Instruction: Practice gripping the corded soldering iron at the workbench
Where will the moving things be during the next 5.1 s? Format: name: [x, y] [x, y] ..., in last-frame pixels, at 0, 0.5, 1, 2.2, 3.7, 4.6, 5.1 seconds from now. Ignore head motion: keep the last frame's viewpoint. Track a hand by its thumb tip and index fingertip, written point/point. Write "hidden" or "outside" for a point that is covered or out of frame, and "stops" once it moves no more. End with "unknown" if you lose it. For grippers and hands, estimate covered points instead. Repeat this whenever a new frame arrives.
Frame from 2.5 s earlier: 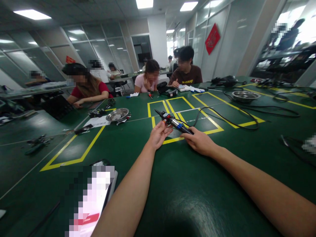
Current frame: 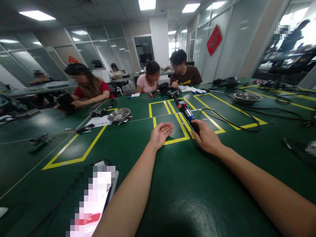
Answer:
black corded soldering iron with blue collar: [191, 118] [180, 129] stops
right hand: [192, 132]/[192, 122] [188, 139]/[184, 128] [189, 140]/[185, 127] [188, 140]/[186, 127] [187, 139]/[184, 136] [189, 141]/[184, 138] [187, 142]/[179, 137]

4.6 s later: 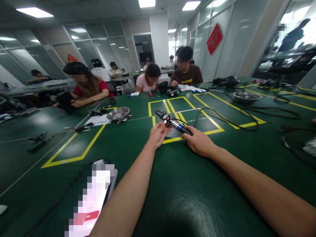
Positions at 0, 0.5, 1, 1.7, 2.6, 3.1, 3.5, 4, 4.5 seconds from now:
black corded soldering iron with blue collar: [179, 128] [178, 128] [178, 128] [184, 121] [223, 123] [198, 117] [181, 129] [176, 131] [178, 131]
right hand: [187, 140]/[183, 137] [185, 140]/[178, 136] [185, 139]/[178, 135] [188, 135]/[184, 132] [222, 120]/[227, 117] [198, 128]/[195, 125] [188, 139]/[182, 136] [181, 144]/[178, 139] [184, 141]/[179, 137]

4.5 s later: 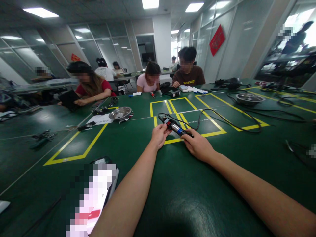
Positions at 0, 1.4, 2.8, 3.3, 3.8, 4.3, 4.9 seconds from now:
left hand: [167, 124]/[167, 125] [172, 124]/[171, 121] [170, 123]/[166, 120] [168, 122]/[158, 116] [169, 122]/[171, 124] stops
right hand: [186, 141]/[181, 138] [186, 136]/[188, 141] [187, 138]/[187, 141] [190, 137]/[189, 128] [191, 136]/[189, 141] [189, 141]/[189, 140] [189, 141]/[189, 139]

